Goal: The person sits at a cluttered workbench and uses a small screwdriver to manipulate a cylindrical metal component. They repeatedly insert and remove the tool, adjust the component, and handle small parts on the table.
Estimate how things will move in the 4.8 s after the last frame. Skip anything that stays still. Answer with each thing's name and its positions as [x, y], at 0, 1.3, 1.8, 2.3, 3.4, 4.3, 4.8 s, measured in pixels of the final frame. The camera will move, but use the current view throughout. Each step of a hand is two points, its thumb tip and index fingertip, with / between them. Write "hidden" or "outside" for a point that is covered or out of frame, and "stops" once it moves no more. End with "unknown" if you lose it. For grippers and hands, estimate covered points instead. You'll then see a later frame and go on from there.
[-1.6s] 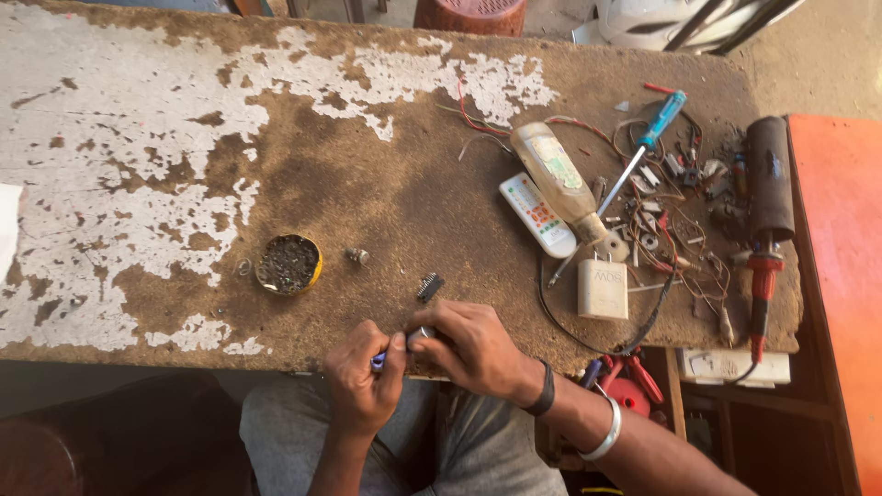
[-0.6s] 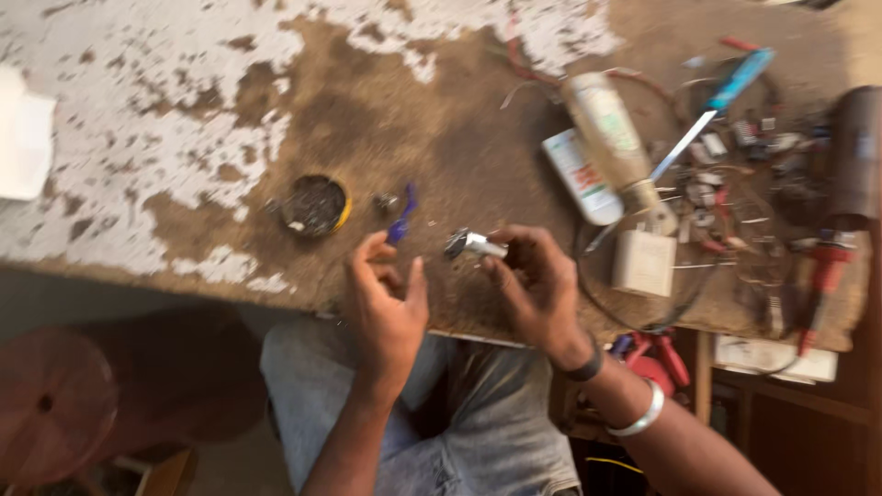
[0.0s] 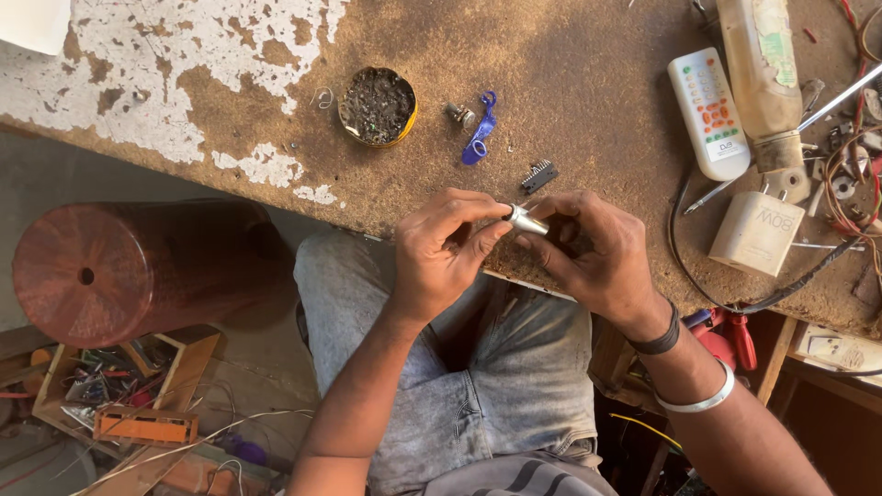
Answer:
small silver metal cylinder: [526, 220] [519, 230] [523, 222] [522, 216] [524, 225] [514, 243] [513, 239]
left hand: [508, 225]/[502, 207] [521, 242]/[505, 211] [532, 231]/[528, 198] [534, 223]/[530, 197] [536, 230]/[535, 207] [531, 250]/[518, 224] [526, 248]/[511, 222]
right hand: [523, 241]/[543, 210] [521, 244]/[525, 212] [543, 237]/[547, 216] [607, 235]/[612, 217] [832, 148]/[840, 121] [860, 100]/outside [546, 210]/[544, 199]

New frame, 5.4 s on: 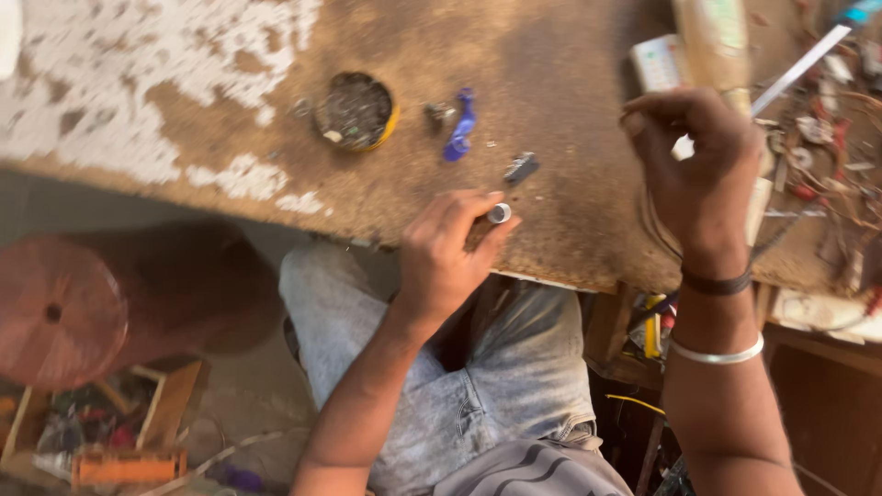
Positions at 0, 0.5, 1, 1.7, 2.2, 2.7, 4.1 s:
left hand: [515, 219]/[494, 196] [525, 219]/[509, 193] [526, 221]/[509, 198] [510, 215]/[477, 159] [503, 214]/[483, 166] [526, 209]/[523, 186] [529, 216]/[511, 180]
right hand: [638, 113]/[638, 113] [810, 88]/[829, 71] [791, 97]/[803, 91] [525, 193]/[528, 155] [516, 198]/[526, 147] unknown

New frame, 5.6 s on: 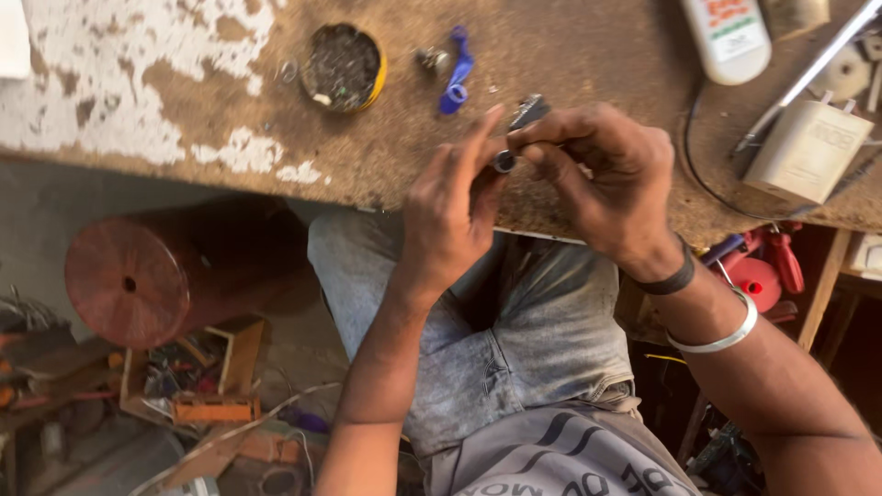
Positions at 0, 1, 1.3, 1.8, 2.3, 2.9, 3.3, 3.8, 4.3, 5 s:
small silver metal cylinder: [504, 161] [495, 161] [496, 161] [494, 161] [489, 158] [464, 168] [446, 181] stops
thin metal pick tool: [518, 153] hidden hidden hidden [510, 149] [491, 166] [460, 191] stops
left hand: [504, 171]/[492, 109] [497, 171]/[483, 111] [495, 172]/[481, 112] [494, 172]/[482, 109] [505, 173]/[475, 107] [452, 154]/[458, 154] [421, 133]/[446, 164] stops
right hand: [529, 147]/[531, 131] [508, 157]/[509, 146] [504, 155]/[509, 143] [507, 156]/[508, 146] [510, 156]/[513, 134] [497, 175]/[505, 160] [471, 198]/[475, 189] stops

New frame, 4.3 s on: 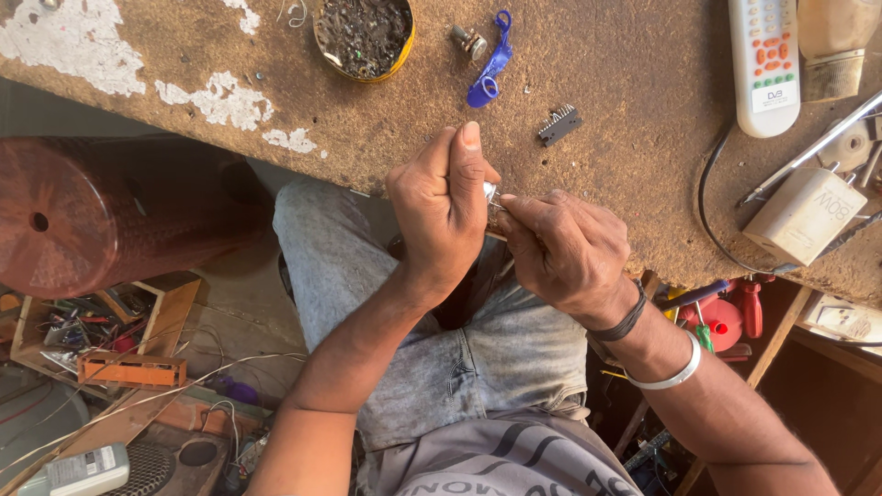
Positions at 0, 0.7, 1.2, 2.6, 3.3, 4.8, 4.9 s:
small silver metal cylinder: [489, 192] [488, 190] [485, 187] [481, 159] [495, 169] [502, 183] [508, 181]
thin metal pick tool: [498, 205] [497, 204] [498, 203] [514, 186] [558, 166] stops
left hand: [475, 133]/[488, 167] [473, 132]/[486, 169] [466, 136]/[484, 171] [488, 159]/[492, 144] [509, 190]/[508, 143] [525, 184]/[497, 142] [529, 189]/[501, 140]
right hand: [501, 208]/[512, 203] [503, 205]/[511, 200] [492, 211]/[510, 197] [524, 190]/[535, 190] [566, 171]/[573, 169] [534, 172]/[541, 161] [541, 169]/[547, 155]

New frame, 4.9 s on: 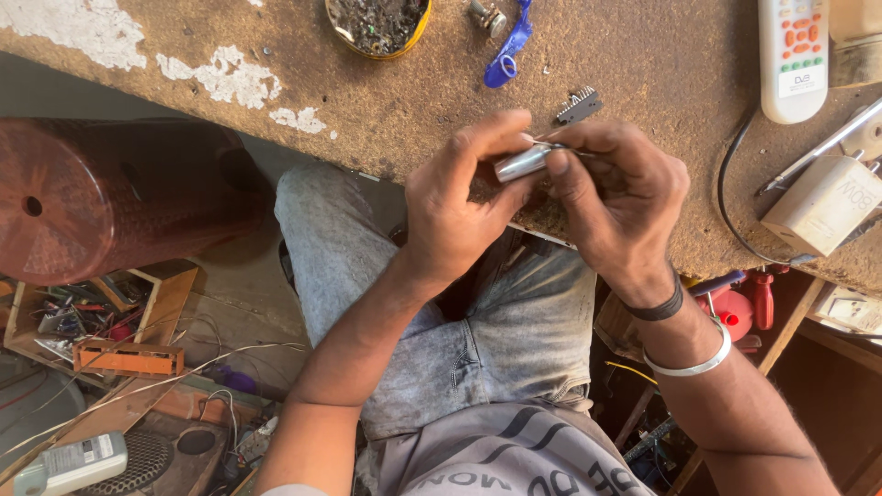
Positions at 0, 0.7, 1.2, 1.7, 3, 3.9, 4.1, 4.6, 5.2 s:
small silver metal cylinder: [522, 163] [520, 167] [519, 155] [508, 126] [499, 142] [472, 151] [446, 156] [455, 157] [492, 167]
thin metal pick tool: [569, 149] [562, 161] [568, 149] [571, 141] [561, 153] hidden hidden hidden [553, 168]
left hand: [544, 172]/[518, 119] [544, 183]/[522, 165] [536, 163]/[524, 145] [501, 147]/[511, 107] [483, 148]/[504, 122] [463, 161]/[474, 133] [444, 168]/[451, 141] [469, 175]/[469, 141] [521, 188]/[522, 155]
right hand: [556, 150]/[561, 136] [558, 163]/[559, 147] [556, 153]/[558, 135] [573, 150]/[577, 136] [562, 161]/[564, 142] [590, 188]/[596, 176] [587, 192]/[589, 194] [583, 200]/[598, 158] [560, 184]/[568, 166]

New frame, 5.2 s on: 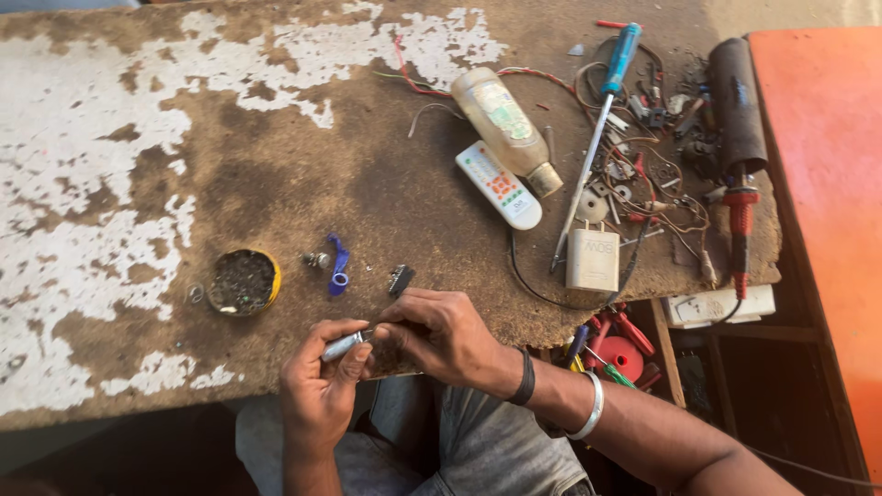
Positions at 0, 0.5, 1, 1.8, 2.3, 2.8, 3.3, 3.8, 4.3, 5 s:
thin metal pick tool: [371, 329] [365, 332] [368, 332] [365, 334] [363, 335] [372, 331] [385, 306] [370, 324] [371, 325] [371, 317]
left hand: [368, 348]/[362, 326] [366, 348]/[360, 329] [365, 353]/[354, 333] [382, 351]/[340, 305] [363, 344]/[341, 321] [366, 342]/[354, 321] [359, 343]/[353, 321] [362, 343]/[349, 323] [365, 343]/[342, 312] [373, 336]/[328, 298]
right hand: [379, 336]/[381, 323] [375, 338]/[376, 323] [376, 343]/[375, 323] [380, 343]/[376, 323] [382, 341]/[375, 322] [380, 337]/[374, 318] [396, 309]/[391, 296] [379, 327]/[379, 311] [380, 329]/[377, 311] [383, 320]/[384, 308]

